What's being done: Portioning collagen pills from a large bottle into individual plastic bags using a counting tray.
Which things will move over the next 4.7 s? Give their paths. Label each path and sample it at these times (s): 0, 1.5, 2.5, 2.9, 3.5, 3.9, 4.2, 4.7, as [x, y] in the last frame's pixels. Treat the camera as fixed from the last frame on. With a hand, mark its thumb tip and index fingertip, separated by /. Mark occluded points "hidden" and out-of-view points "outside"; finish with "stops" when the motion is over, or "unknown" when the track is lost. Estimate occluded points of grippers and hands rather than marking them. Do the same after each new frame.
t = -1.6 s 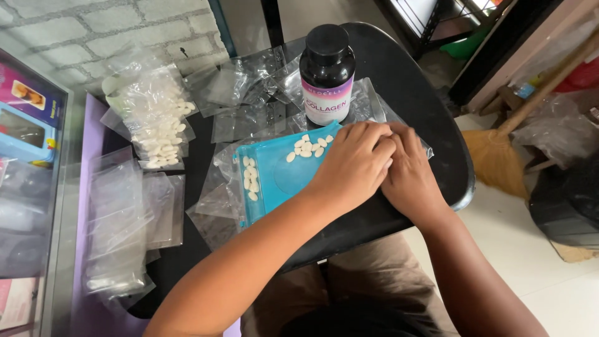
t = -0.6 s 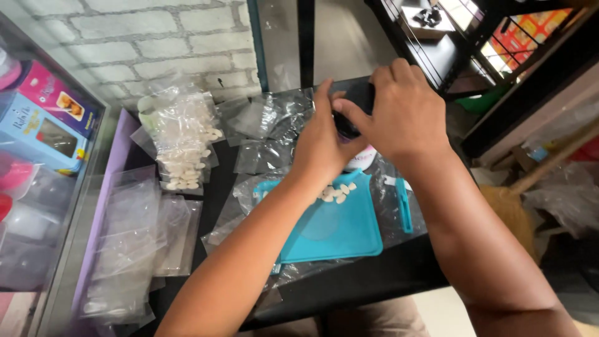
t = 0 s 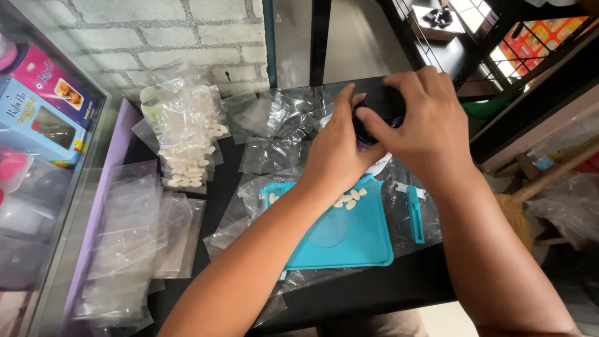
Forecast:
black bottle cap: [377, 101] [391, 98] [238, 175] [240, 191] [238, 192] [238, 192] [238, 192] hidden
dark collagen bottle: [373, 140] [384, 132] stops
turquoise pill counting tray: [329, 225] [329, 225] [329, 225] [329, 225] [311, 245] [311, 251] [302, 249] [305, 246]
cluster of loose white pills: [349, 198] [349, 198] hidden hidden [330, 215] [326, 219] [323, 215] [330, 205]
left hand: [389, 146]/[350, 85] [393, 142]/[366, 69] [240, 198]/[227, 181] [242, 206]/[230, 190] [250, 233]/[227, 194] [257, 242]/[241, 203] [248, 237]/[235, 198] [227, 231]/[223, 187]
right hand: [366, 116]/[394, 84] [375, 114]/[381, 70] [276, 203]/[268, 177] [277, 197]/[274, 193] [275, 203]/[271, 198] [284, 207]/[277, 198] [393, 233]/[396, 208] [393, 271]/[373, 231]

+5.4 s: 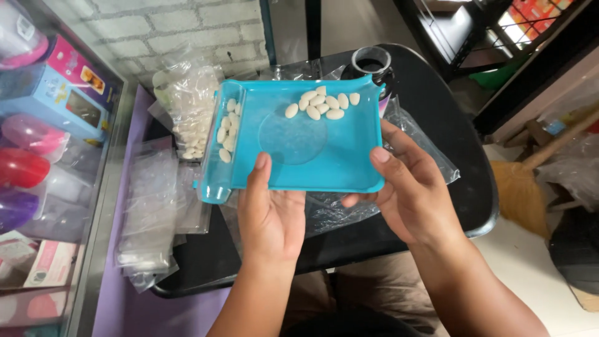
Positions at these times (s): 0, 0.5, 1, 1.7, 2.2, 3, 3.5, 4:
turquoise pill counting tray: [295, 137] [289, 122] [288, 118] [288, 93] [284, 101] [288, 100] stops
metal spatula with turquoise handle: [395, 157] [395, 157] [404, 154] [519, 28] [459, 67] [466, 46] [441, 58] [461, 55]
cluster of loose white pills: [321, 104] [314, 86] [310, 82] [311, 56] [303, 63] [318, 75] stops
left hand: [262, 157]/[264, 124] [276, 134]/[262, 99] [275, 128]/[264, 95] [272, 98]/[271, 70] [262, 92]/[270, 69] stops
right hand: [381, 149]/[361, 121] [395, 157]/[404, 144] [406, 180]/[417, 159] [568, 66]/[530, 101] [538, 75]/[506, 93] [537, 56]/[507, 90] [525, 46]/[492, 64] [541, 55]/[514, 88]

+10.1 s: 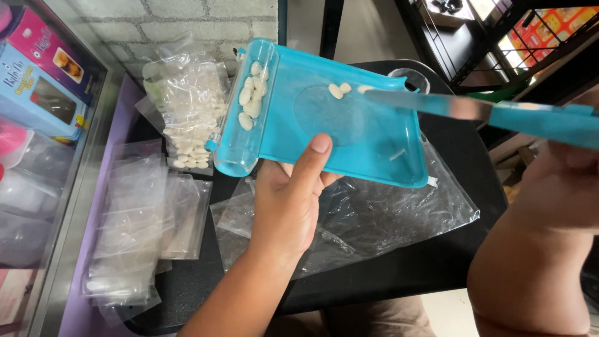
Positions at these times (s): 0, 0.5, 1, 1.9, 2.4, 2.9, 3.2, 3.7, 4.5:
turquoise pill counting tray: [321, 115] [321, 116] [322, 117] [321, 118] [323, 117] [323, 117] [323, 117] [345, 125] [315, 208]
metal spatula with turquoise handle: hidden hidden [470, 106] hidden hidden [502, 98] [528, 91] [455, 126] [350, 177]
left hand: [320, 140]/[326, 112] [322, 139]/[320, 104] [323, 137]/[323, 107] [323, 140]/[323, 109] [322, 142]/[327, 124] [321, 143]/[325, 117] [322, 142]/[331, 118] [340, 159]/[340, 132] [318, 252]/[308, 214]

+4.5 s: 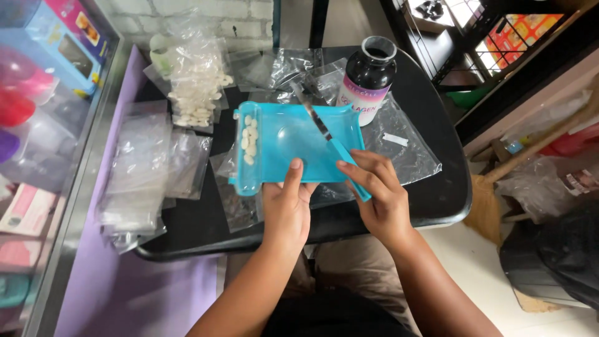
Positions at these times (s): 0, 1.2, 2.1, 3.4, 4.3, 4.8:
turquoise pill counting tray: [298, 145] [288, 154] stops
metal spatula with turquoise handle: [330, 139] [317, 142] [319, 153] stops
left hand: [297, 161]/[291, 141] [283, 200]/[281, 175] [300, 108]/[290, 77] [283, 85]/[272, 83] [241, 80]/[233, 75] [195, 88]/[180, 75]
right hand: [349, 184]/[341, 164] [325, 187]/[315, 166] [309, 199]/[306, 163] [279, 105]/[270, 78] [261, 102]/[249, 85] [246, 105]/[233, 94]

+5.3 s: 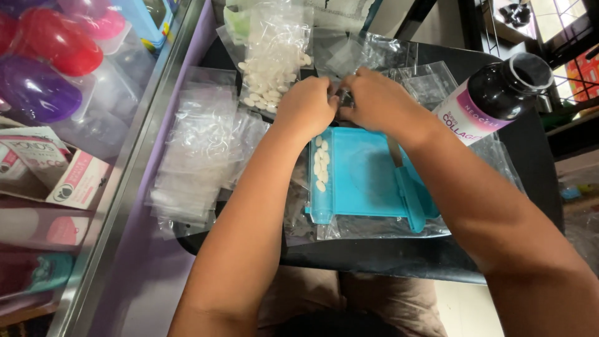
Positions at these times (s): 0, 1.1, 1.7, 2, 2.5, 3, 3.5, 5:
small clear plastic bag: [339, 95] [359, 94] [386, 97] [414, 111] [440, 107] [454, 100] [425, 107] [404, 131]
small clear plastic bag: hidden [359, 94] [385, 97] [412, 109] [436, 107] [434, 97] [399, 51] [429, 68]
left hand: [335, 99]/[328, 94] [337, 100]/[331, 93] [383, 94]/[382, 50] [401, 103]/[394, 93] [416, 108]/[405, 103] [411, 85]/[415, 98] [386, 64]/[391, 65] [410, 85]/[403, 83]
right hand: [343, 113]/[346, 84] [377, 94]/[387, 86] [401, 81]/[398, 78] [451, 83]/[452, 84] [473, 75]/[480, 96] [502, 77]/[497, 66] [484, 82]/[504, 68] [412, 119]/[405, 116]

